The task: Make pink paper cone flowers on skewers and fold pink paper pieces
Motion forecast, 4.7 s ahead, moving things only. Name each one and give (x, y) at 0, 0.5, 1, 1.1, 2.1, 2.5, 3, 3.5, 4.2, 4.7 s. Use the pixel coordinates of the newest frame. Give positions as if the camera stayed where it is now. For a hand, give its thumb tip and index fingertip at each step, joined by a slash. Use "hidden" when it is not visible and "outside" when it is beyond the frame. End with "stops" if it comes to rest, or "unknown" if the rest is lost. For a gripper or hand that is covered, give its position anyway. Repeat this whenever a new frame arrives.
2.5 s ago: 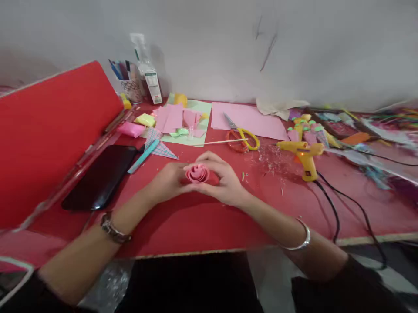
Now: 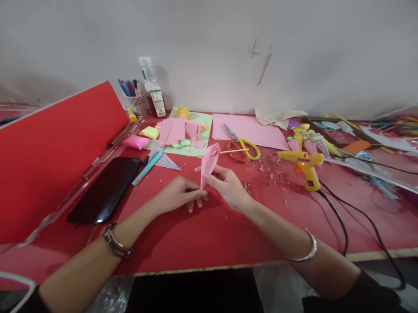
pink paper cone flower: (209, 163) (208, 165) (212, 163) (210, 163) (209, 163) (216, 173) (205, 184) (196, 190) (197, 202) (195, 196)
left hand: (207, 194)/(203, 204) (206, 192)/(202, 202) (204, 191)/(199, 205) (204, 191)/(197, 207) (164, 162)/(163, 152) (175, 165)/(175, 152) (218, 197)/(217, 170) (217, 197)/(214, 187) (213, 199)/(202, 205) (214, 198)/(206, 198)
right hand: (201, 176)/(196, 172) (198, 181)/(191, 178) (197, 184)/(190, 182) (197, 184)/(191, 184) (213, 174)/(217, 179) (216, 171)/(206, 167) (202, 184)/(195, 181) (196, 194)/(189, 193) (202, 195)/(196, 192) (193, 199)/(189, 201)

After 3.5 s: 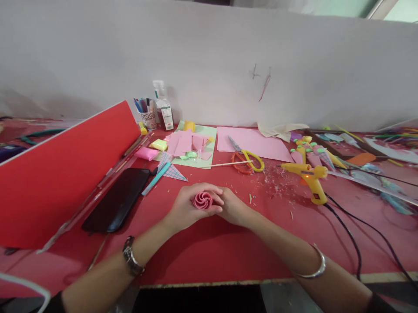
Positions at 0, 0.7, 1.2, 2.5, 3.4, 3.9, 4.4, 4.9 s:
pink paper cone flower: (203, 201) (203, 213) (202, 207) (196, 186) (195, 187) (205, 173) (195, 170) (190, 168)
left hand: (223, 209)/(221, 198) (219, 211)/(210, 216) (220, 209)/(213, 209) (211, 194)/(204, 194) (212, 195)/(206, 192) (213, 191)/(211, 190) (207, 184)/(209, 184) (205, 181)/(205, 182)
right hand: (202, 205)/(196, 204) (208, 206)/(202, 203) (200, 210)/(196, 212) (196, 214)/(201, 227) (196, 214)/(198, 224) (201, 199)/(203, 202) (201, 197)/(205, 206) (201, 194)/(201, 203)

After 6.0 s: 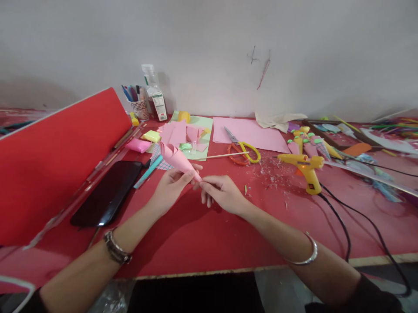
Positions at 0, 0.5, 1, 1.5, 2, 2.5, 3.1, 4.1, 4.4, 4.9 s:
pink paper cone flower: (178, 159) (183, 161) (185, 161) (184, 161) (185, 162) (181, 164) (181, 164) (190, 166) (215, 153) (210, 167)
left hand: (197, 172)/(199, 177) (200, 175)/(201, 181) (199, 176)/(202, 180) (200, 174)/(203, 179) (201, 174)/(202, 177) (194, 172)/(193, 175) (191, 168)/(191, 172) (200, 178)/(199, 175) (186, 164)/(181, 154) (181, 156)/(181, 149)
right hand: (200, 184)/(191, 192) (196, 187)/(201, 196) (198, 186)/(203, 199) (198, 185)/(203, 199) (198, 189)/(203, 203) (195, 193)/(201, 206) (196, 192)/(197, 202) (195, 198)/(196, 208) (206, 173)/(207, 184) (210, 182)/(215, 195)

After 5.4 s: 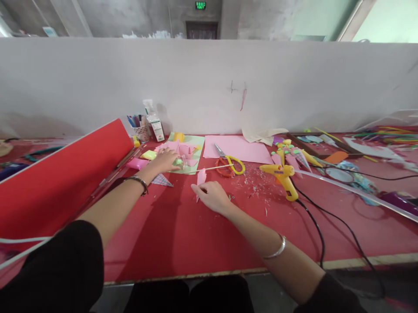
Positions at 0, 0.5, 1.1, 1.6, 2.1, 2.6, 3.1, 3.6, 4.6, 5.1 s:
pink paper cone flower: (201, 179) (198, 188) stops
plastic packet of green clay: (178, 162) (188, 164) (192, 172) (194, 175) (194, 187) (184, 181) (166, 168) (177, 166) (178, 178) (180, 176)
small lump of green clay: hidden hidden hidden hidden hidden hidden (194, 186) (195, 179) (210, 179) (207, 183)
left hand: (178, 169)/(179, 161) (195, 165)/(194, 161) (197, 172)/(197, 172) (201, 181)/(201, 171) (195, 189)/(201, 173) (188, 183)/(193, 172) (164, 168)/(162, 168) (178, 170)/(174, 169) (179, 184)/(177, 182) (183, 184)/(183, 178)
right hand: (191, 186)/(205, 199) (204, 173)/(201, 168) (202, 173)/(204, 169) (198, 178)/(196, 176) (195, 188)/(195, 188) (189, 192)/(191, 196) (193, 182)/(196, 185) (198, 182)/(196, 182) (206, 167)/(204, 169) (202, 174)/(199, 181)

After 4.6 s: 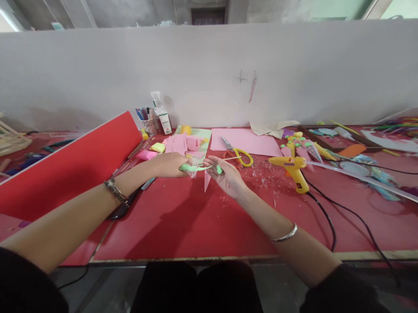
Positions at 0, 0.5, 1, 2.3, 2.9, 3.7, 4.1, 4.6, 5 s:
plastic packet of green clay: (187, 168) (189, 166) (191, 169) (196, 179) (196, 179) (191, 181) (191, 180) (189, 177) (188, 179)
small lump of green clay: (219, 170) (216, 173) (212, 174) (215, 176) (212, 178) hidden hidden hidden (211, 180)
left hand: (188, 174)/(186, 173) (192, 174)/(192, 168) (200, 174)/(198, 170) (205, 185)/(200, 176) (203, 187)/(201, 179) (201, 185)/(196, 180) (202, 185)/(194, 180) (198, 179)/(194, 180) (184, 177)/(187, 173)
right hand: (215, 158)/(213, 159) (211, 165)/(208, 171) (211, 170)/(208, 167) (204, 174)/(202, 170) (200, 178)/(200, 175) (195, 183)/(192, 191) (196, 184)/(191, 191) (203, 178)/(196, 178) (211, 187)/(200, 186)

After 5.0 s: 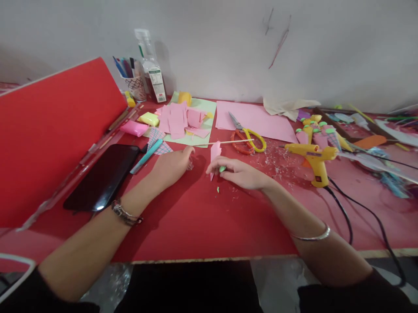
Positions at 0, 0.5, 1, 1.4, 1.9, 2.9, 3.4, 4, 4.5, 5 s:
plastic packet of green clay: (190, 163) (190, 165) (179, 162) (166, 159) stops
small lump of green clay: (222, 169) (218, 188) (214, 169) (213, 161) (213, 158) (194, 153) (192, 154) (198, 161) hidden hidden
left hand: (185, 160)/(188, 155) (189, 156)/(189, 152) (199, 154)/(197, 142) (217, 172)/(215, 153) (212, 166)/(213, 149) (198, 153)/(199, 162) (201, 151)/(202, 160) (210, 155)/(215, 154) (200, 142)/(201, 153) (212, 156)/(211, 172)
right hand: (220, 176)/(208, 175) (221, 196)/(213, 192) (214, 172)/(206, 173) (209, 165)/(210, 168) (211, 160)/(204, 162) (222, 149)/(203, 151) (213, 161)/(209, 149) (209, 169)/(204, 153) (221, 159)/(213, 155) (207, 166)/(202, 165)

